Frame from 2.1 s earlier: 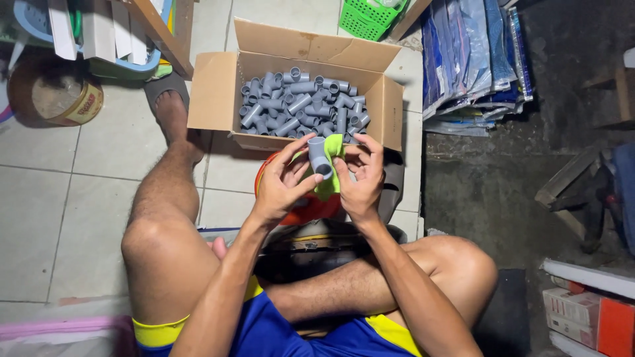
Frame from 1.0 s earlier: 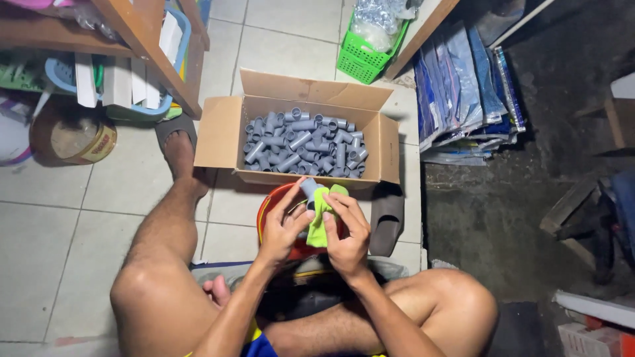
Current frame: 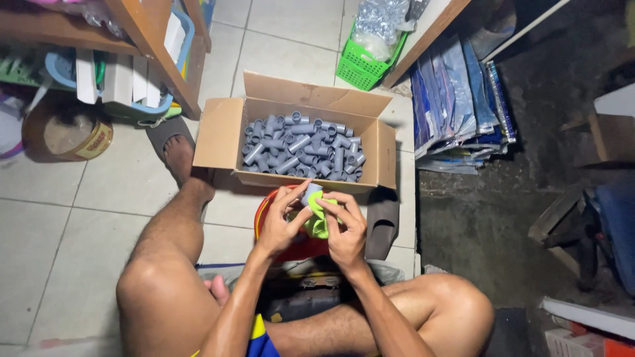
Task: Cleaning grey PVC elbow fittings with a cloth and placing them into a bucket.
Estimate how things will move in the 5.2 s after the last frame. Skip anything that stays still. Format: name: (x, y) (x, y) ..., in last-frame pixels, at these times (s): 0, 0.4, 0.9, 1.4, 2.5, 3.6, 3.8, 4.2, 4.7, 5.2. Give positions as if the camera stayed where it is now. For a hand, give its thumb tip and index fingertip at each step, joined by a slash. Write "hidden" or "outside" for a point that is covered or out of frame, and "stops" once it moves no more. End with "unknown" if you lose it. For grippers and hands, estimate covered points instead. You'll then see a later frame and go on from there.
lime green cloth: (317, 215) (318, 212) (320, 223) (314, 224) (318, 219) (322, 211) (311, 223) (316, 221) (310, 231) (313, 227)
left hand: (314, 212)/(309, 181) (312, 209)/(307, 179) (321, 213)/(319, 181) (313, 202)/(303, 172) (316, 208)/(305, 175) (323, 214)/(306, 199) (313, 206)/(298, 197) (320, 207)/(313, 186) (317, 200)/(297, 184) (314, 203)/(289, 172)
right hand: (324, 209)/(315, 201) (324, 206)/(318, 195) (331, 210)/(328, 196) (321, 213)/(319, 202) (325, 208)/(321, 197) (328, 201)/(326, 185) (313, 215)/(314, 199) (323, 210)/(325, 193) (313, 212)/(315, 203) (309, 217)/(311, 205)

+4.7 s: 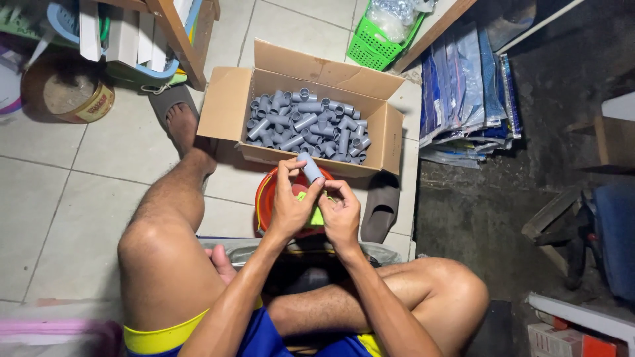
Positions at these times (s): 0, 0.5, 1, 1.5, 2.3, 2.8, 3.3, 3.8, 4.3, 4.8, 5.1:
grey PVC tee fitting: (311, 170) (308, 170) (321, 175) (324, 180) (305, 187) (300, 178) (307, 182) (311, 181) (316, 183) stops
lime green cloth: (314, 212) (318, 209) (320, 203) (323, 201) (323, 191) (318, 192) (317, 199) (318, 199) (310, 209) (319, 201) (319, 203)
left hand: (324, 182)/(305, 164) (321, 184)/(298, 151) (327, 187)/(309, 160) (319, 186)/(324, 170) (316, 179)/(321, 171) (313, 182)/(303, 169) (316, 192)/(314, 175) (318, 188)/(305, 179) (314, 184)/(312, 175) (321, 197)/(320, 173) (321, 189)/(313, 180)
right hand: (319, 194)/(321, 185) (314, 198)/(317, 187) (328, 191)/(333, 182) (335, 188)/(336, 177) (325, 187)/(322, 173) (315, 192)/(315, 171) (319, 198)/(317, 165) (322, 202)/(320, 173) (325, 199)/(323, 175) (325, 203)/(323, 173) (327, 202)/(326, 177)

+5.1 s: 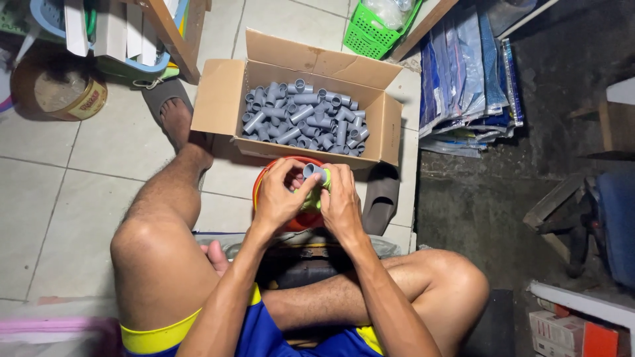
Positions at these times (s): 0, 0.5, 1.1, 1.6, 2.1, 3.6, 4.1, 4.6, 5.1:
lime green cloth: (316, 194) (313, 199) (315, 196) (314, 200) (308, 199) (317, 198) (317, 200) (311, 196) (325, 181)
left hand: (317, 180)/(308, 171) (313, 184)/(315, 169) (315, 179)/(307, 168) (314, 189)/(315, 176) (307, 173)/(300, 170) (309, 184)/(314, 172) (317, 184)/(310, 164) (309, 176)/(302, 166) (323, 191)/(303, 174)
right hand: (323, 193)/(322, 167) (323, 195)/(324, 173) (323, 197)/(317, 176) (323, 199)/(321, 178) (321, 196)/(316, 177) (317, 199)/(317, 181) (318, 200)/(319, 183) (319, 195)/(321, 167) (324, 173)/(332, 172)

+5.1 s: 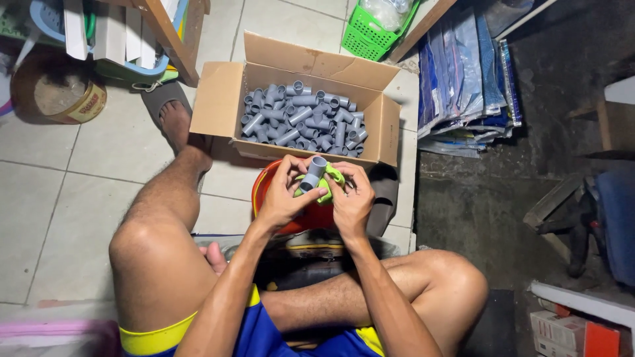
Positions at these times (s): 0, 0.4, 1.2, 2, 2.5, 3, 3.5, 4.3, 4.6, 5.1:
grey PVC tee fitting: (314, 174) (321, 171) (311, 169) (314, 174) (315, 177) (314, 179) (313, 180) (304, 164) (304, 168) (317, 183)
lime green cloth: (324, 182) (318, 181) (317, 188) (319, 183) (317, 193) (313, 185) (317, 198) (312, 196) (310, 198) (323, 178)
left hand: (323, 192)/(303, 175) (325, 195)/(314, 167) (319, 187)/(309, 147) (321, 193)/(308, 156) (322, 191)/(315, 154) (316, 196)/(317, 161) (318, 196)/(313, 162) (311, 178)/(289, 160) (312, 176)/(300, 157) (329, 196)/(311, 183)
right hand: (324, 174)/(332, 173) (333, 178)/(326, 164) (324, 180)/(319, 166) (329, 181)/(322, 163) (330, 183)/(323, 164) (318, 184)/(303, 180) (324, 183)/(318, 172) (324, 186)/(320, 170) (321, 190)/(316, 174) (328, 181)/(320, 164)

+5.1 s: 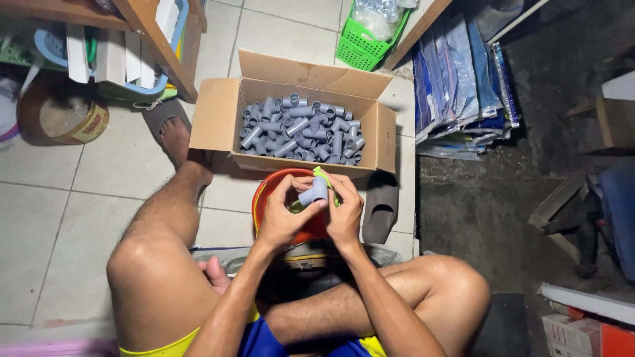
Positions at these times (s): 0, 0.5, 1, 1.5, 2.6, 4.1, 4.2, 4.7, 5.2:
grey PVC tee fitting: (316, 191) (325, 187) (315, 182) (301, 178) (314, 183) (313, 184) (316, 186) (306, 187) (308, 186)
lime green cloth: (321, 186) (335, 188) (327, 190) (318, 202) (321, 202) (327, 208) (327, 209) (314, 210) (324, 208)
left hand: (328, 204)/(309, 191) (334, 209)/(315, 166) (321, 199)/(309, 168) (317, 194)/(290, 166) (318, 193)/(311, 175) (315, 201)/(318, 173) (316, 201)/(320, 176) (305, 200)/(309, 176) (310, 198)/(313, 175)
right hand: (326, 189)/(318, 172) (336, 190)/(334, 171) (328, 189)/(330, 175) (317, 200)/(319, 195) (328, 192)/(327, 180) (335, 193)/(337, 187) (335, 191)/(338, 184) (318, 202)/(313, 191) (326, 195)/(326, 189)

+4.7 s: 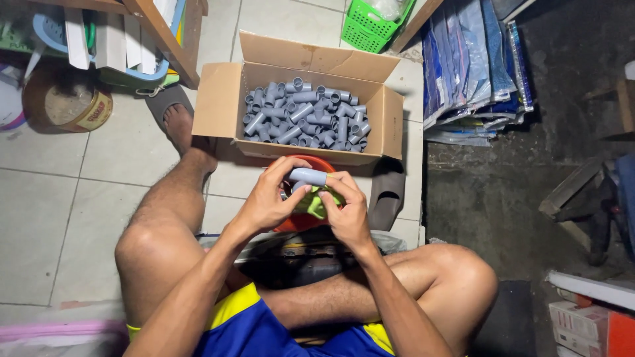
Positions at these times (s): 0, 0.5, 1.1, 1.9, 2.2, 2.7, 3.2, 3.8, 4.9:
grey PVC tee fitting: (308, 178) (310, 175) (306, 172) (301, 175) (304, 184) (294, 166) (307, 172) (321, 190) (302, 158)
lime green cloth: (316, 200) (327, 198) (325, 190) (312, 205) (320, 194) (328, 185) (312, 201) (336, 179) (310, 195)
left hand: (307, 190)/(311, 166) (312, 188)/(315, 164) (308, 186)/(309, 164) (304, 189)/(306, 168) (297, 195)/(302, 179) (302, 177)/(300, 163) (310, 176)/(315, 159) (311, 179)/(324, 173) (295, 166)/(293, 153)
right hand: (321, 192)/(315, 181) (328, 185)/(328, 179) (328, 184)/(333, 170) (320, 188)/(320, 175) (316, 195)/(316, 184) (333, 181)/(336, 164) (324, 183)/(323, 178) (336, 181)/(332, 165) (306, 194)/(304, 189)

